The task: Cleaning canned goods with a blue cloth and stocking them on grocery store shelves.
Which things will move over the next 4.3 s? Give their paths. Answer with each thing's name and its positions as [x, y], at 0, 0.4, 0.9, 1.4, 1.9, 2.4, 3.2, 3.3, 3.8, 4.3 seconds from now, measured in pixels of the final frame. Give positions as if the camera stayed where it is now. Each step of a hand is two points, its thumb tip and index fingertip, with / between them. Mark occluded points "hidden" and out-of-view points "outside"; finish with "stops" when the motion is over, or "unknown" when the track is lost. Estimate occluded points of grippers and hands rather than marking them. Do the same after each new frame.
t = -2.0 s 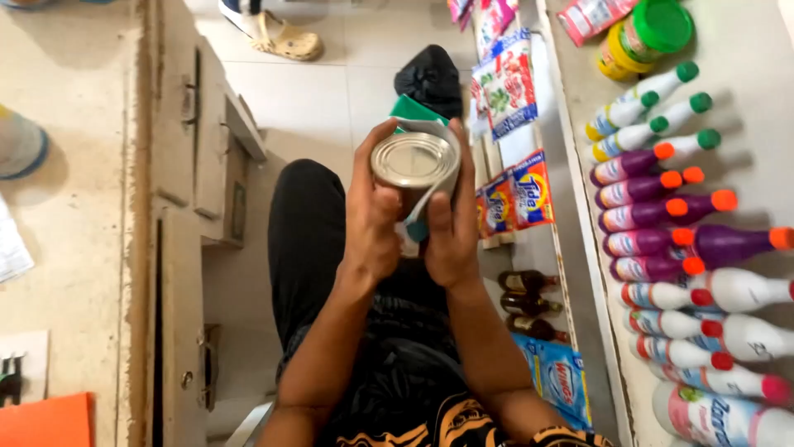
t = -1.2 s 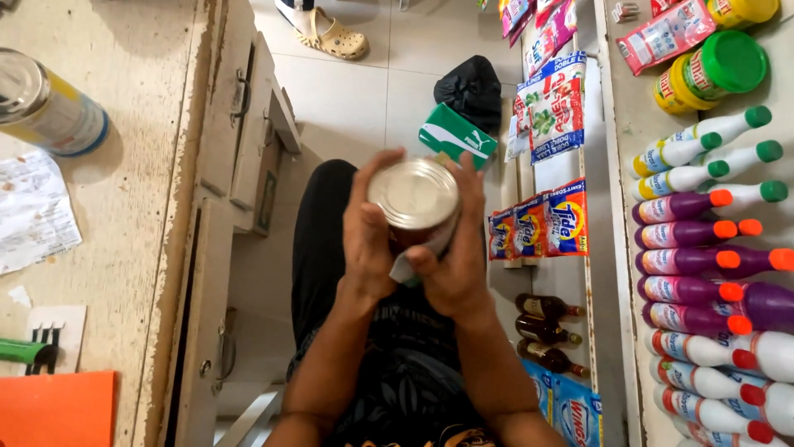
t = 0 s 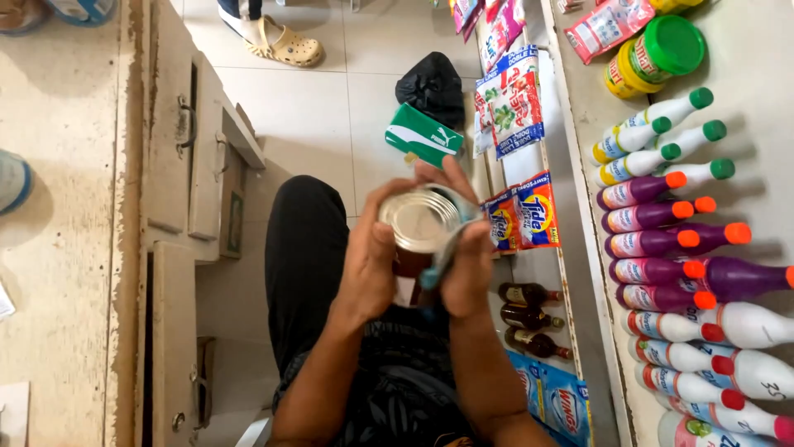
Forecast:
dark red Alpine milk can: [418, 233] [366, 206] [376, 185] [386, 187] [386, 186] [376, 212] [387, 239] [372, 219] [416, 249] [412, 246]
blue and gray cloth: [449, 251] [397, 253] [397, 217] [421, 181] [416, 184] [411, 193] [416, 218] [400, 252] [452, 246] [449, 259]
left hand: [382, 227]/[413, 179] [323, 216]/[339, 158] [398, 190]/[366, 140] [400, 185]/[371, 135] [384, 180]/[353, 119] [337, 193]/[358, 148] [331, 245]/[387, 200] [304, 235]/[369, 185] [384, 268]/[407, 211] [356, 212]/[410, 215]
right hand: [493, 228]/[449, 158] [378, 269]/[413, 198] [405, 206]/[409, 138] [448, 165]/[413, 113] [427, 188]/[423, 126] [423, 188]/[402, 134] [450, 233]/[388, 189] [400, 260]/[410, 187] [491, 258]/[425, 188] [462, 283]/[435, 204]

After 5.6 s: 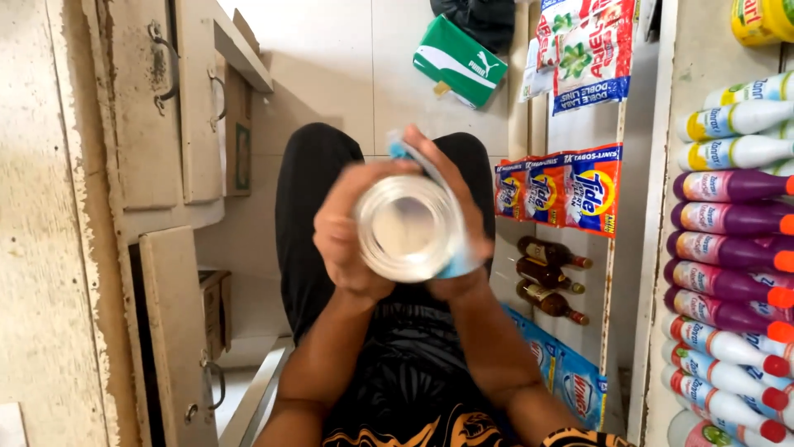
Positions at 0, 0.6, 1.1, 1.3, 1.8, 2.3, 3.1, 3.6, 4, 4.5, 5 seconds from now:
dark red Alpine milk can: [406, 228] [428, 257] [407, 248] [431, 297] [459, 210] [421, 239] [430, 222] [424, 227] [427, 225] [402, 202] [425, 220]
blue and gray cloth: [452, 211] [446, 222] [450, 228] [469, 243] [519, 207] [464, 219] [463, 256] [460, 244] [476, 218] [444, 206] [454, 190]
left hand: [326, 217]/[415, 168] [394, 245]/[444, 203] [344, 214]/[430, 190] [376, 290]/[462, 253] [409, 252]/[434, 154] [344, 247]/[425, 188] [368, 213]/[433, 167] [371, 221]/[429, 171] [353, 222]/[416, 166] [322, 194]/[392, 150] [355, 221]/[408, 167]
right hand: [488, 248]/[425, 140] [528, 238]/[444, 116] [486, 283]/[426, 158] [519, 301]/[418, 189] [553, 233]/[504, 155] [498, 290]/[422, 175] [468, 277]/[483, 185] [475, 272]/[482, 182] [491, 257]/[511, 165] [467, 246]/[450, 182] [502, 251]/[449, 140]

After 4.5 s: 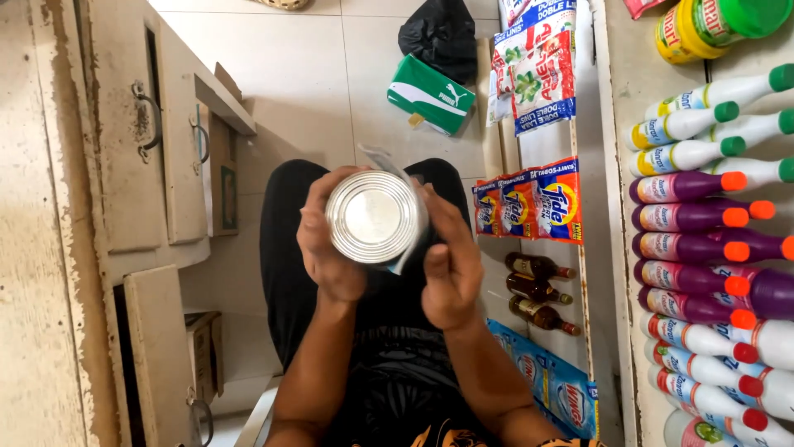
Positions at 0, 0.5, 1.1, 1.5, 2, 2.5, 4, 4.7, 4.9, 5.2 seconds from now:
dark red Alpine milk can: [375, 217] [398, 232] [409, 229] [374, 210] [364, 182] [361, 175] [404, 225] [373, 221] [373, 218] [381, 219]
blue and gray cloth: [414, 217] [421, 201] [438, 203] [394, 166] [390, 229] [382, 222] [445, 211] [410, 244] [414, 237] [419, 246]
left hand: [299, 216]/[362, 171] [330, 238]/[378, 184] [344, 224]/[399, 179] [310, 210]/[366, 160] [300, 185]/[348, 138] [292, 164]/[349, 132] [356, 223]/[397, 167] [300, 228]/[356, 168] [303, 218]/[358, 167] [312, 214]/[367, 164]
right hand: [438, 252]/[419, 195] [469, 252]/[414, 157] [503, 249]/[432, 150] [474, 247]/[390, 131] [423, 282]/[413, 141] [417, 274]/[412, 134] [504, 221]/[444, 180] [482, 294]/[420, 182] [455, 235]/[465, 186] [450, 233]/[410, 167]

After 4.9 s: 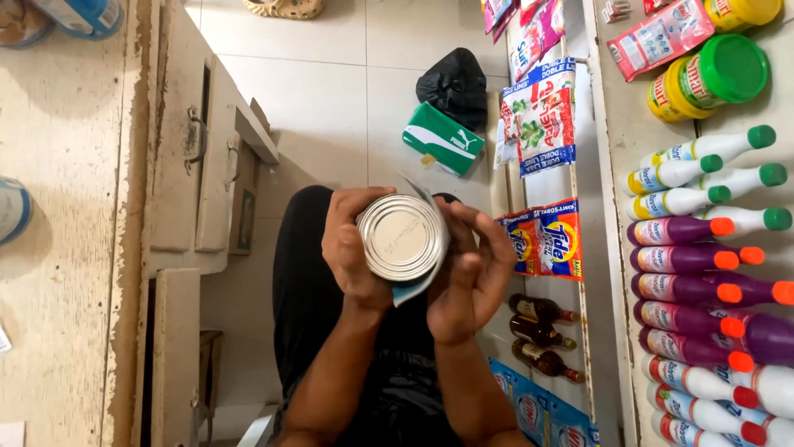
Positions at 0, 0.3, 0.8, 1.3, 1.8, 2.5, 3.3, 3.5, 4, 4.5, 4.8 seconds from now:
dark red Alpine milk can: [401, 237] [408, 238] [421, 244] [415, 245] [385, 228] [378, 224] [416, 252] [387, 245] [418, 265] [417, 257] [437, 288]
blue and gray cloth: [434, 258] [439, 265] [448, 250] [443, 244] [413, 235] [401, 253] [449, 233] [426, 226] [440, 233] [449, 241] [464, 242]
left hand: [343, 230]/[390, 193] [353, 227]/[399, 190] [381, 231]/[417, 197] [380, 228]/[411, 203] [340, 205]/[378, 189] [333, 191]/[381, 184] [393, 243]/[419, 205] [405, 259]/[364, 217] [373, 242]/[415, 219] [374, 274]/[406, 207] [430, 301]/[442, 244]
right hand: [472, 258]/[482, 217] [469, 255]/[435, 197] [465, 258]/[452, 192] [493, 232]/[423, 183] [443, 247]/[408, 175] [411, 274]/[407, 183] [492, 256]/[422, 166] [448, 283]/[428, 176] [473, 231]/[438, 162] [499, 299]/[482, 164] [551, 250]/[488, 195]

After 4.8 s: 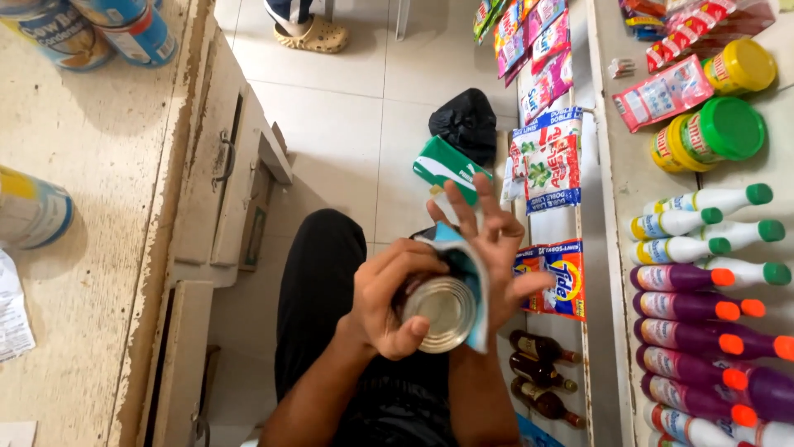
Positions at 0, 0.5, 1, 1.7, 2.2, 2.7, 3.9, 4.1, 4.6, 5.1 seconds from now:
dark red Alpine milk can: [437, 312] [451, 278] [448, 278] [413, 277] [416, 281] [428, 285] [360, 252] [393, 263] [384, 252] [405, 268]
blue and gray cloth: [464, 271] [456, 318] [481, 294] [439, 272] [436, 273] [464, 257] [422, 266] [441, 239] [435, 268] [430, 249]
left hand: [429, 322]/[444, 271] [369, 254]/[435, 239] [419, 283]/[445, 233] [373, 267]/[426, 234] [392, 261]/[428, 239] [404, 267]/[439, 243] [314, 253]/[343, 202] [355, 260]/[386, 218] [348, 246]/[378, 212] [371, 254]/[404, 229]
right hand: [546, 284]/[489, 229] [525, 303]/[479, 256] [542, 303]/[476, 246] [430, 300]/[453, 214] [438, 271]/[424, 215] [506, 276]/[467, 202] [453, 260]/[412, 234] [460, 260]/[448, 204] [459, 297]/[433, 230] [461, 268]/[437, 185]

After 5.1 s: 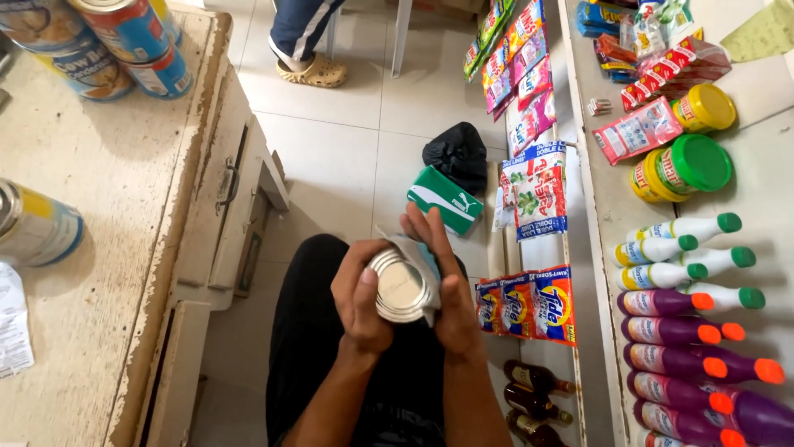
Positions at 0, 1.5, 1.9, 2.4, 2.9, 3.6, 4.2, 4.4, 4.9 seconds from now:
dark red Alpine milk can: [399, 284] [406, 291] [394, 275] [398, 288] [385, 266] [405, 278] [399, 275] [410, 291] [396, 277]
blue and gray cloth: [423, 267] [430, 293] [423, 283] [422, 291] [416, 281] [430, 278] [430, 270] [434, 282] [412, 319]
left hand: [367, 271]/[398, 249] [381, 280]/[408, 250] [363, 265]/[392, 235] [376, 277]/[401, 249] [352, 251]/[384, 228] [376, 263]/[406, 242] [377, 267]/[391, 237] [390, 283]/[410, 253] [363, 269]/[389, 237]
right hand: [451, 284]/[429, 209] [441, 314]/[430, 240] [408, 313]/[425, 238] [422, 308]/[416, 239] [395, 318]/[424, 222] [432, 291]/[428, 245] [436, 293]/[435, 252] [436, 291]/[431, 248] [429, 298]/[426, 245]

